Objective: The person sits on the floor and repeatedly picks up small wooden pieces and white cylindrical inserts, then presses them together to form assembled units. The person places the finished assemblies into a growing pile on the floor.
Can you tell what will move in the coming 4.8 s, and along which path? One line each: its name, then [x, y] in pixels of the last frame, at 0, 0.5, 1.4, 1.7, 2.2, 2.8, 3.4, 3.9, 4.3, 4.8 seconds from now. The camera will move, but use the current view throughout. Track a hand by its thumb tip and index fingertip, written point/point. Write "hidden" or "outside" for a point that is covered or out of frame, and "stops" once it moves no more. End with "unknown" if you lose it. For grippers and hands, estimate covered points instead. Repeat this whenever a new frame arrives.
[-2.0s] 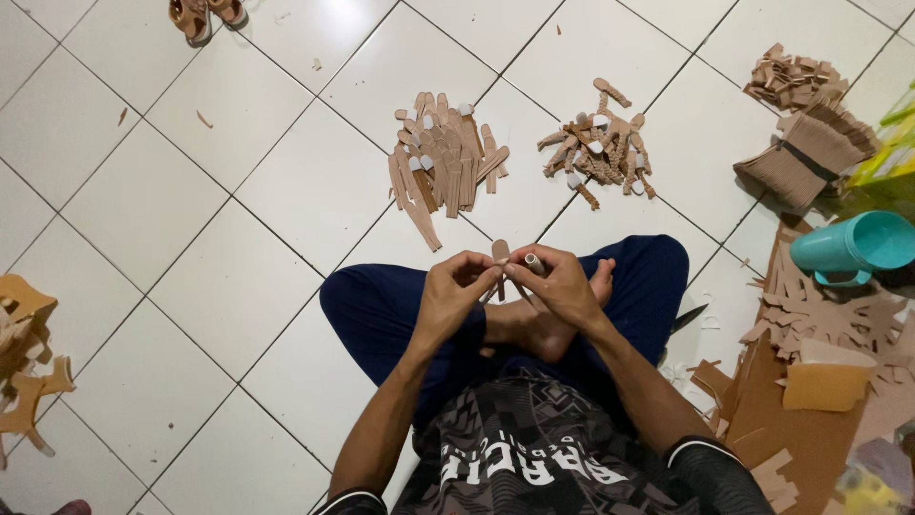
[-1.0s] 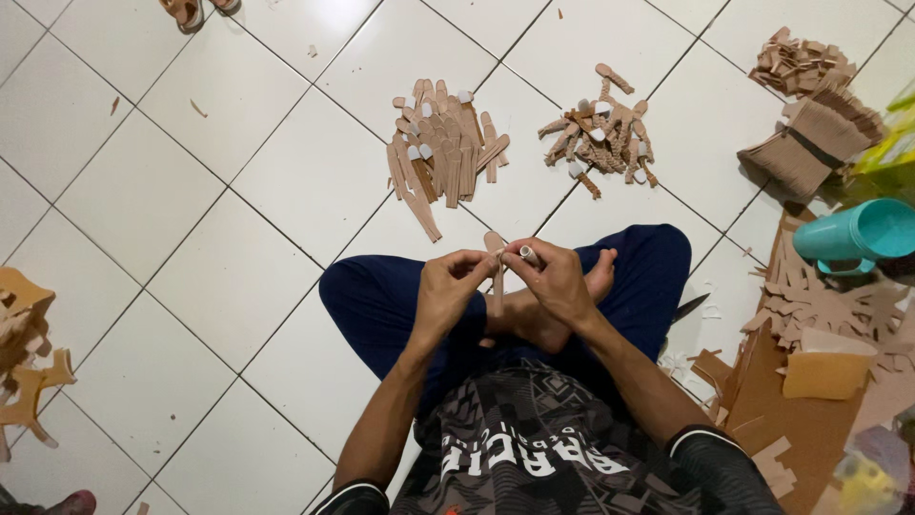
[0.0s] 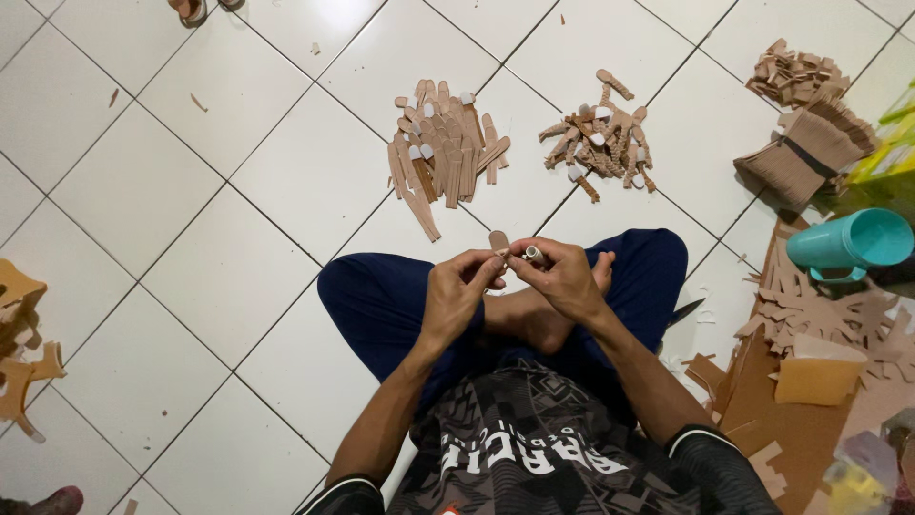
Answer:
tan slit leather strap: [502, 252] [500, 253] [502, 254] [507, 258] [496, 252] [502, 259] [505, 237] [495, 226] [498, 212] [507, 213]
small white cylindrical stick: [533, 255] [535, 252] [533, 246] [533, 246] [529, 255] [523, 252] [532, 236] [524, 238] [524, 223] [536, 219]
left hand: [497, 262]/[501, 254] [501, 264]/[503, 259] [499, 261]/[503, 260] [502, 267]/[505, 262] [493, 262]/[500, 260] [496, 259]/[488, 250] [499, 249]/[501, 246] [493, 235]/[493, 238] [495, 224]/[497, 223] [502, 224]/[502, 224]
right hand: [512, 260]/[512, 249] [508, 258]/[508, 253] [518, 248]/[510, 251] [514, 246]/[506, 261] [508, 261]/[505, 254] [505, 258]/[505, 260] [512, 237]/[507, 232] [504, 237]/[500, 232] [507, 222]/[504, 220] [515, 222]/[513, 215]

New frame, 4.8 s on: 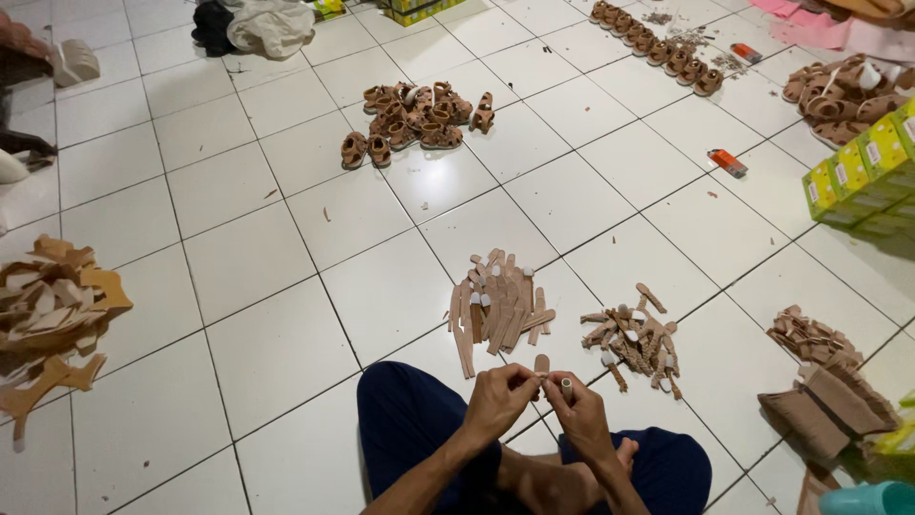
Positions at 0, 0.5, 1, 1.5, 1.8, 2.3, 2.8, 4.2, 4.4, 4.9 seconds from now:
tan slit leather strap: [542, 372] [535, 393] [543, 380] [542, 376] [542, 379] [537, 385] [542, 384] [519, 362] [520, 365] [535, 375]
small white cylindrical stick: [566, 386] [551, 403] [570, 385] [568, 388] [564, 389] [551, 395] [569, 390] [545, 370] [547, 373] [561, 385]
left hand: [537, 379]/[536, 380] [534, 390]/[532, 398] [539, 387]/[539, 383] [538, 386]/[541, 385] [538, 392]/[537, 388] [532, 393]/[529, 390] [541, 391]/[542, 392] [514, 372]/[515, 372] [513, 377]/[515, 376] [533, 388]/[529, 383]
right hand: [546, 383]/[546, 376] [533, 403]/[546, 390] [553, 383]/[542, 383] [547, 392]/[542, 385] [546, 392]/[539, 387] [540, 397]/[541, 391] [552, 387]/[543, 391] [528, 371]/[521, 372] [530, 376]/[524, 378] [538, 379]/[530, 375]

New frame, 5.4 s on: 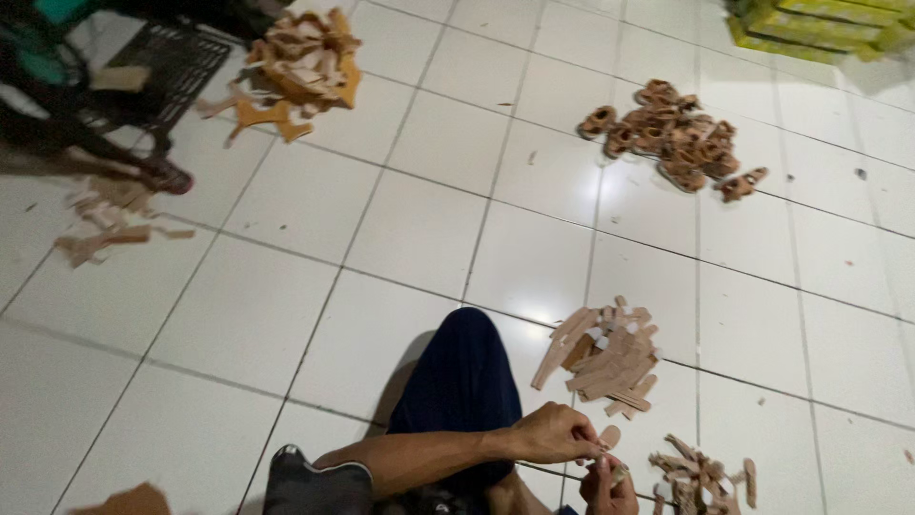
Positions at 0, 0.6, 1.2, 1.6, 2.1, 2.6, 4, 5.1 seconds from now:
tan slit leather strap: [606, 443] [597, 442] [592, 444] [590, 449] [583, 449] [580, 440] [582, 439] [593, 439]
small white cylindrical stick: [619, 472] [605, 466] [601, 467] [602, 475] [582, 473] [587, 469] [603, 472] [599, 476]
left hand: [598, 451]/[591, 445] [589, 444]/[580, 446] [590, 448]/[584, 452] [589, 450]/[587, 437] [582, 453]/[584, 449] [575, 450]/[570, 446] [573, 443]/[567, 446] [590, 445]/[588, 446]
right hand: [607, 448]/[598, 440] [589, 443]/[586, 433] [593, 444]/[586, 443] [591, 451]/[582, 444] [578, 459]/[577, 452] [574, 455]/[571, 454] [595, 445]/[584, 444] [593, 447]/[583, 430]

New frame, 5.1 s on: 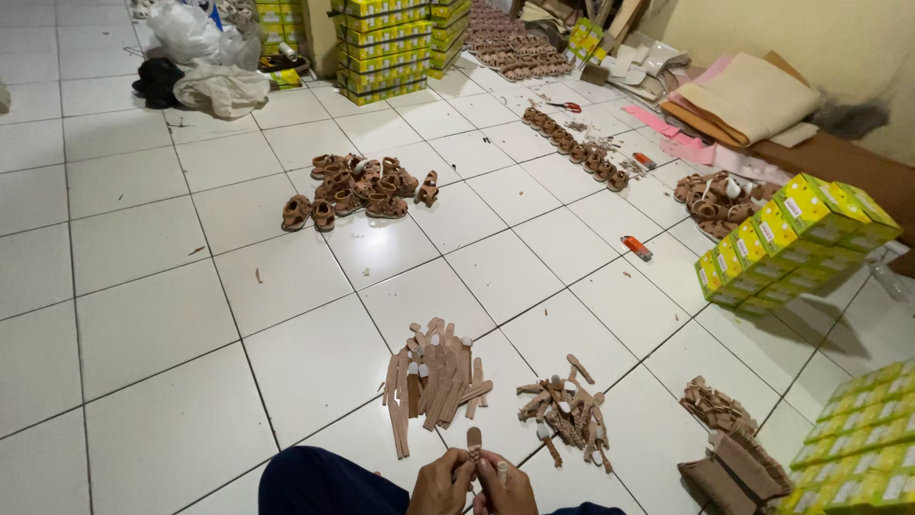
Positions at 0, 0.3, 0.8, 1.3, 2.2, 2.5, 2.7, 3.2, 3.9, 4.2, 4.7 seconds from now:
tan slit leather strap: [475, 449] [477, 442] [477, 429] [479, 430] [493, 442] [480, 451] [481, 450] [489, 453] [464, 434] [460, 446] [464, 428]
small white cylindrical stick: [502, 471] [502, 467] [504, 460] [510, 461] [523, 465] [503, 481] [509, 466] [517, 464] [494, 459] [487, 469] [494, 449]
left hand: [474, 457]/[475, 458] [476, 449]/[477, 454] [478, 448]/[473, 448] [478, 448]/[471, 452] [488, 456]/[481, 461] [485, 462]/[480, 475] [485, 467]/[481, 470] [483, 470]/[481, 468] [467, 442]/[470, 442] [465, 452]/[468, 454] [464, 435]/[466, 432]
right hand: [480, 455]/[466, 449] [480, 447]/[471, 449] [479, 439]/[480, 437] [473, 434]/[475, 425] [489, 448]/[490, 443] [473, 462]/[479, 443] [484, 441]/[479, 440] [485, 445]/[483, 434] [470, 448]/[469, 432] [468, 463]/[466, 444] [474, 439]/[476, 428]

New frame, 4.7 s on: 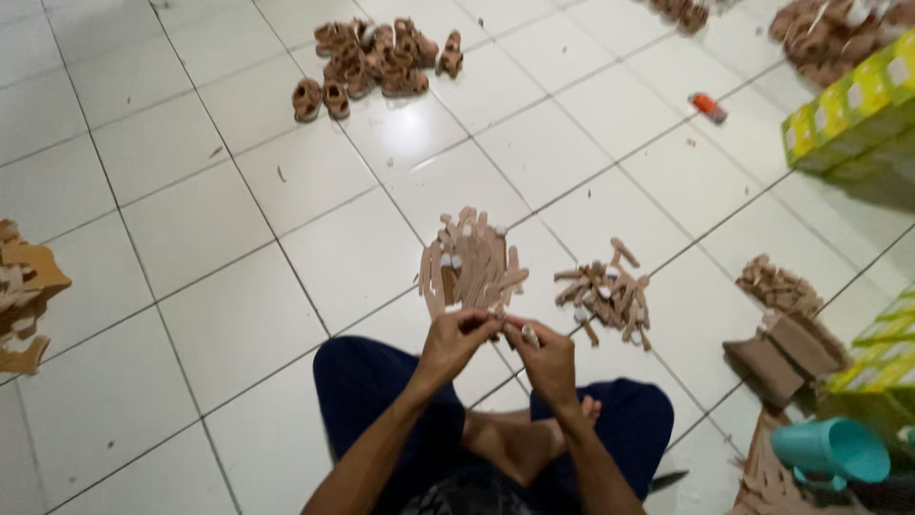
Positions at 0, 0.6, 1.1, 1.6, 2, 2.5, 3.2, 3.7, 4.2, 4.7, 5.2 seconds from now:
tan slit leather strap: [499, 316] [480, 312] [482, 310] [478, 316] [480, 316] [489, 321] [478, 317] [476, 317] [482, 330] [490, 322] [500, 311]
small white cylindrical stick: [529, 335] [511, 317] [506, 316] [497, 324] [508, 327] [513, 325] [517, 345] [513, 341] [510, 349] [524, 343] [531, 326]
left hand: [498, 323]/[501, 320] [480, 327]/[478, 325] [478, 327]/[475, 326] [476, 328]/[470, 323] [480, 330]/[482, 326] [478, 336]/[481, 335] [474, 332]/[478, 329] [476, 331]/[475, 329] [486, 341]/[486, 347] [488, 338]/[484, 330] [492, 327]/[492, 323]
right hand: [509, 327]/[511, 316] [494, 321]/[491, 311] [484, 316]/[481, 312] [487, 329]/[485, 328] [489, 325]/[486, 330] [487, 322]/[485, 327] [497, 342]/[492, 331] [488, 338]/[486, 332] [495, 345]/[499, 338] [500, 338]/[490, 334] [509, 329]/[509, 321]

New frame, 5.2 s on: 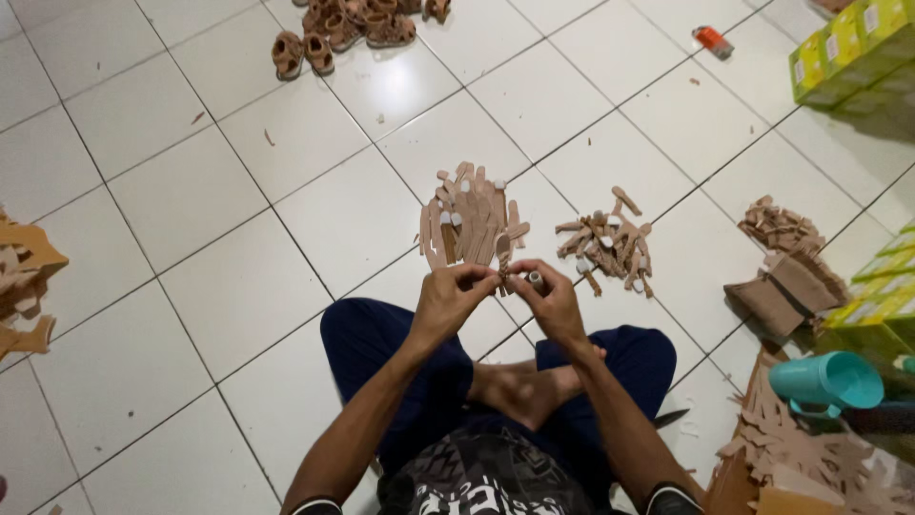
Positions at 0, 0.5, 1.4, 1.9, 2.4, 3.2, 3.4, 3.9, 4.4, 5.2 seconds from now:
tan slit leather strap: [503, 266] [485, 266] [484, 269] [499, 272] [480, 265] [482, 276] [489, 273] [488, 270] [487, 275] [480, 267]
small white cylindrical stick: [535, 279] [528, 289] [514, 283] [528, 286] [519, 295] [507, 306] [521, 291] [524, 289] [526, 292] [523, 283]
left hand: [495, 281]/[495, 278] [483, 286]/[486, 284] [484, 286]/[481, 279] [490, 300]/[490, 298] [480, 287]/[482, 284] [485, 291]/[487, 300] [486, 292]/[490, 293] [487, 291]/[491, 283] [486, 292]/[486, 290] [486, 285]/[487, 282]
right hand: [512, 283]/[512, 276] [499, 283]/[493, 276] [495, 282]/[490, 294] [497, 283]/[493, 277] [489, 287]/[485, 281] [492, 293]/[501, 285] [497, 286]/[496, 287] [498, 286]/[493, 287] [500, 289]/[499, 283] [494, 277]/[490, 273]

